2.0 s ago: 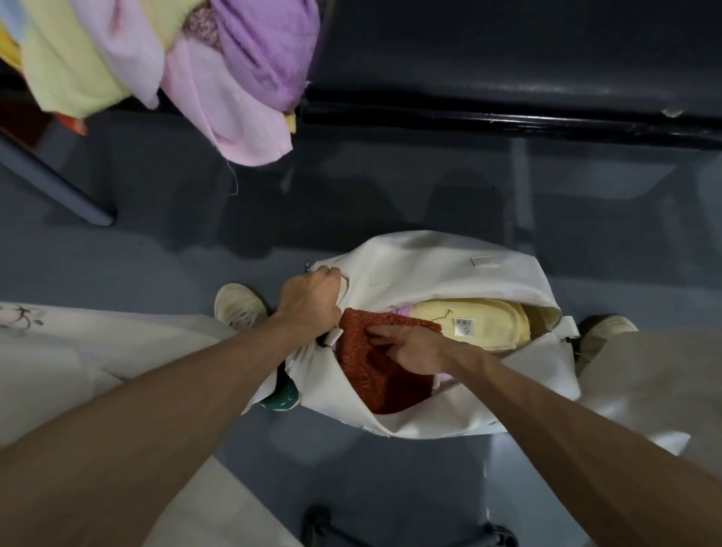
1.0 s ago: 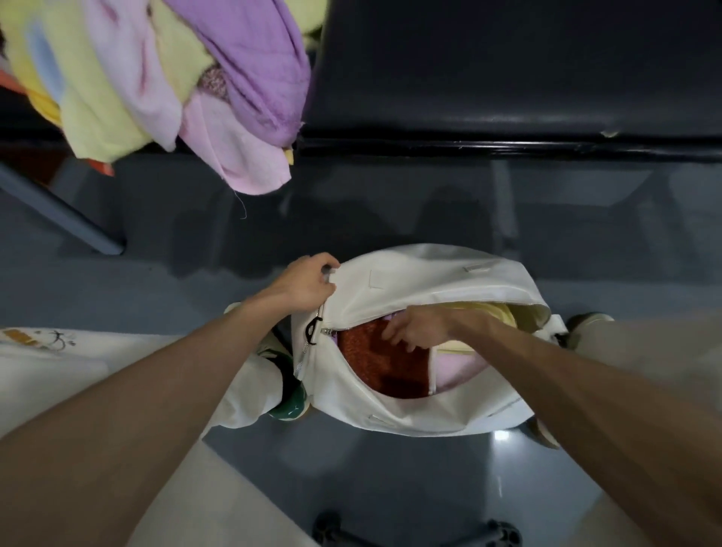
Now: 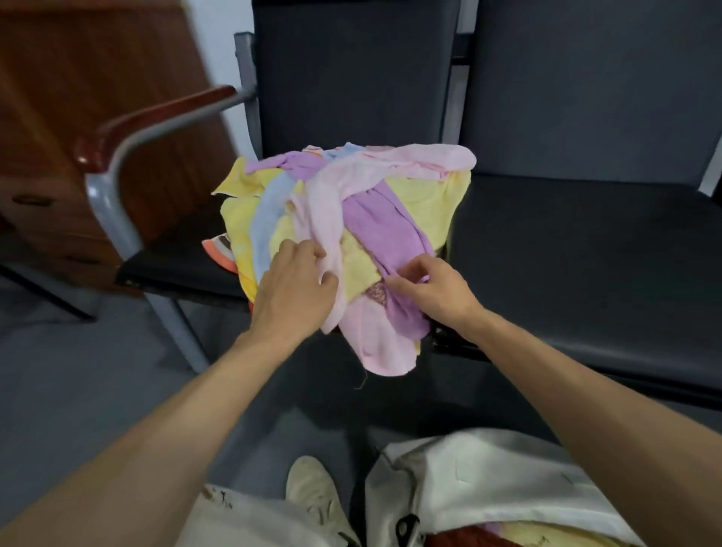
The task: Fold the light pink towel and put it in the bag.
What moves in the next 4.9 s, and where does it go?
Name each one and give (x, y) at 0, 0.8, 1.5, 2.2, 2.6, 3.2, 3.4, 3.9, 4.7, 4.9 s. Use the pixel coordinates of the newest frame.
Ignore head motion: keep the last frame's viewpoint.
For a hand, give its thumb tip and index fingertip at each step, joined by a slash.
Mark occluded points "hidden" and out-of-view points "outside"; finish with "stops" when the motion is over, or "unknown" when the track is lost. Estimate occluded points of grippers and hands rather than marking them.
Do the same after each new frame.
light pink towel: (326, 203) (459, 247) (618, 331) (584, 347) (603, 339) (625, 347) (625, 355) (610, 342) (598, 354) (607, 372)
left hand: (325, 271)/(321, 250) (499, 263)/(504, 274) (556, 275)/(547, 277) (571, 333)/(547, 300) (548, 300)/(562, 289) (614, 312)/(591, 316) (593, 305)/(586, 304) (574, 259)/(575, 262) (554, 298)/(540, 276) (542, 300)/(550, 289)
right hand: (387, 278)/(398, 280) (487, 214)/(477, 220) (674, 363)/(662, 361) (607, 323)/(615, 331) (653, 281)/(650, 290) (648, 283)/(624, 278) (650, 300)/(686, 290) (667, 286)/(668, 290) (681, 348)/(664, 329) (666, 341)/(670, 338)

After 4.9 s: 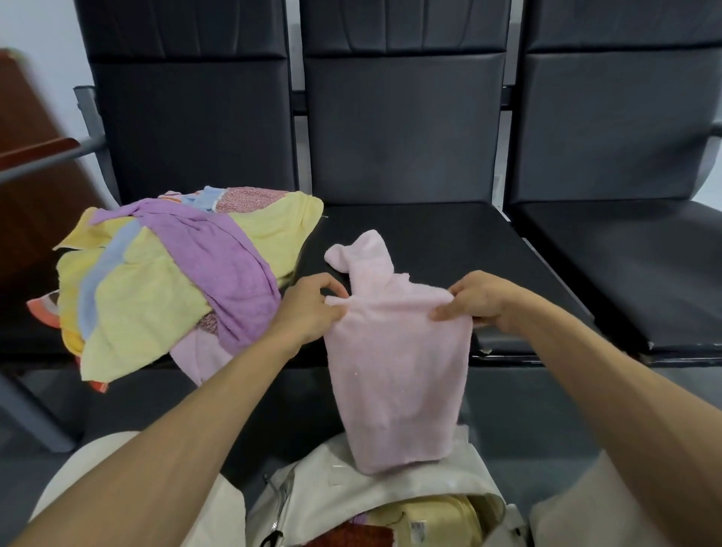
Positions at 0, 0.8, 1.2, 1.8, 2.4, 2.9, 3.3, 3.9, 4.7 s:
light pink towel: (395, 355) (390, 352) (386, 350) (386, 345) (404, 344) (392, 361) (381, 360) (395, 356) (404, 338)
left hand: (343, 307)/(347, 297) (392, 281)/(394, 282) (390, 285)/(395, 287) (378, 283)/(381, 281) (339, 300)/(344, 306) (314, 289)/(317, 306) (282, 286)/(286, 295) (260, 260)/(266, 273) (281, 268)/(285, 252)
right hand: (430, 322)/(441, 320) (410, 289)/(383, 288) (394, 297)/(390, 291) (412, 284)/(413, 293) (501, 271)/(490, 264) (500, 294)/(483, 302) (507, 321)/(515, 323) (514, 262)/(515, 280) (540, 246)/(541, 250)

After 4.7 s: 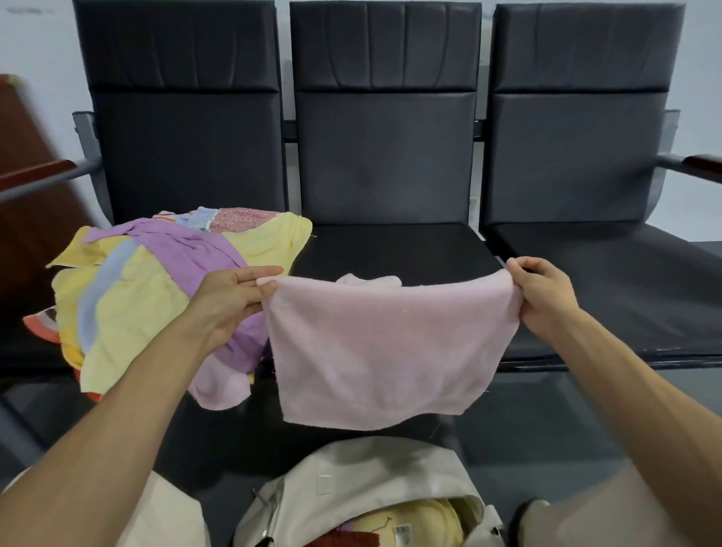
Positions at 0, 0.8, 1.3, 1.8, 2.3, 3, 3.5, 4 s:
light pink towel: (387, 347) (372, 350) (379, 350) (380, 383) (381, 324) (378, 356) stops
left hand: (276, 284)/(279, 270) (265, 277)/(260, 266) (278, 281)/(281, 289) (283, 248)/(302, 258) (261, 254)/(254, 254) (258, 262)/(258, 273) (264, 263)/(270, 294) (270, 261)/(262, 260)
right hand: (505, 264)/(506, 268) (481, 282)/(476, 284) (470, 265)/(466, 288) (489, 241)/(473, 254) (502, 240)/(495, 254) (495, 248)/(485, 254) (484, 249)/(493, 252) (487, 268)/(471, 240)

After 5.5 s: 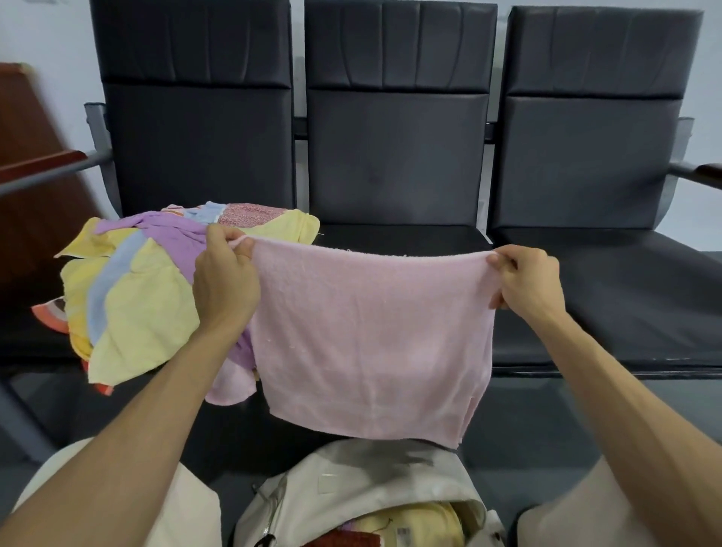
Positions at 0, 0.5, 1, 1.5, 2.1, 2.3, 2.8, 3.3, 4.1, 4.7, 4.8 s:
light pink towel: (372, 341) (376, 345) (383, 306) (385, 340) (383, 313) (382, 318) (382, 321) (384, 327) (385, 329) (414, 327) (419, 328)
left hand: (242, 234)/(237, 233) (260, 249)/(260, 252) (282, 239)/(284, 233) (316, 332)/(324, 312) (301, 280)/(309, 265) (289, 289)/(300, 280) (301, 321)/(304, 323) (301, 343)/(296, 352) (303, 308)/(302, 306) (381, 276)/(389, 279) (396, 286)/(404, 293)
right hand: (500, 254)/(487, 260) (515, 246)/(500, 258) (505, 214)/(497, 228) (454, 353)/(447, 331) (463, 270)/(457, 271) (483, 275)/(475, 281) (470, 298)/(477, 321) (478, 313)/(486, 330) (450, 332)/(460, 329) (468, 312)/(462, 320) (470, 317)/(460, 323)

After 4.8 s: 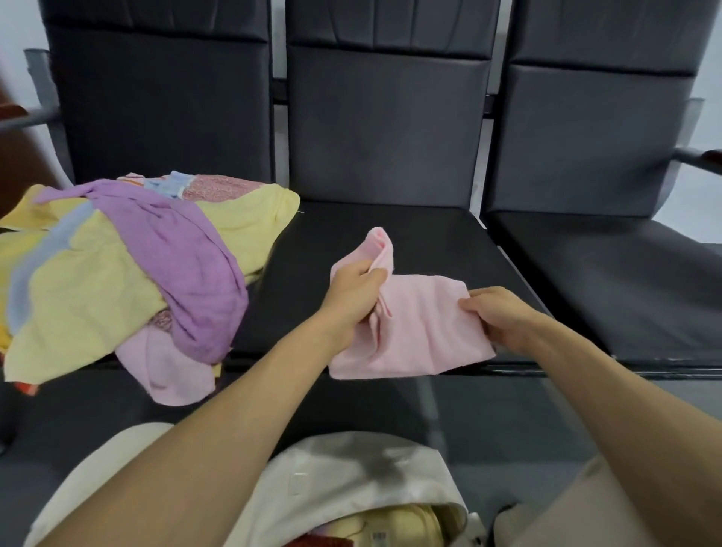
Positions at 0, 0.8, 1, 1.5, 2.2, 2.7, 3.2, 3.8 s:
light pink towel: (406, 321) (421, 323) (412, 324) (340, 298) (347, 398) outside outside outside
white zippered bag: (359, 496) (359, 496) (359, 496) (359, 496) (359, 496) (359, 496) (359, 496) outside
left hand: (382, 273)/(390, 282) (430, 298)/(447, 284) (373, 297)/(389, 284) (318, 294)/(336, 299) (300, 384)/(301, 359) (352, 534)/(353, 495) outside/(331, 533) outside
right hand: (464, 309)/(452, 316) (455, 273)/(447, 301) (444, 298)/(448, 300) (352, 234)/(335, 250) (368, 388)/(380, 364) (420, 526)/(431, 514) outside outside

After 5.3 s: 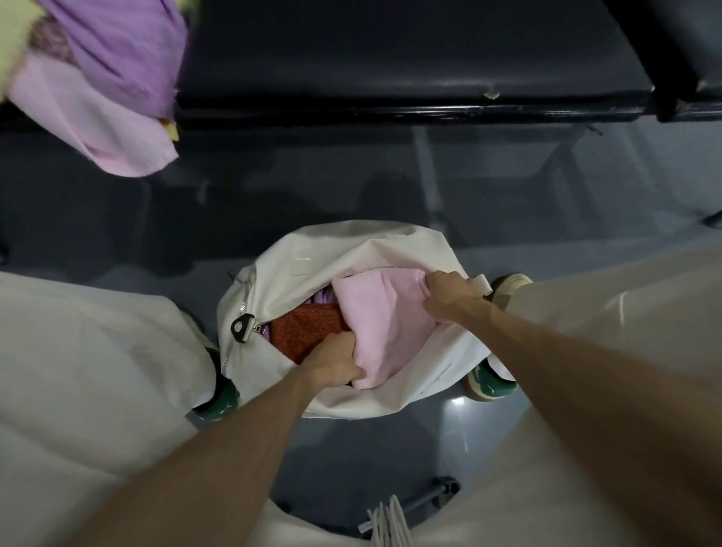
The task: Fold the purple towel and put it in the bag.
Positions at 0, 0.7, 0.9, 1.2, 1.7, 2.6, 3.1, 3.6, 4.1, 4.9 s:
light pink towel: (386, 319) (397, 307) stops
purple towel: (126, 51) (126, 51) (126, 51) (126, 51) outside outside (352, 37) (237, 47) outside (368, 110)
white zippered bag: (352, 320) (358, 331) (354, 258) stops
left hand: (362, 375)/(356, 359) (350, 282)/(357, 290) (318, 170)/(333, 175) outside outside outside (291, 15)/outside outside/(209, 18) outside/(246, 10) (288, 55)/(281, 80)
right hand: (434, 296)/(431, 287) (431, 257)/(423, 253) (391, 184)/(368, 193) (243, 14)/(219, 20) (65, 27)/(80, 25) outside (461, 52)/(467, 57) (284, 41)/(306, 29) outside (442, 49)/(454, 63)

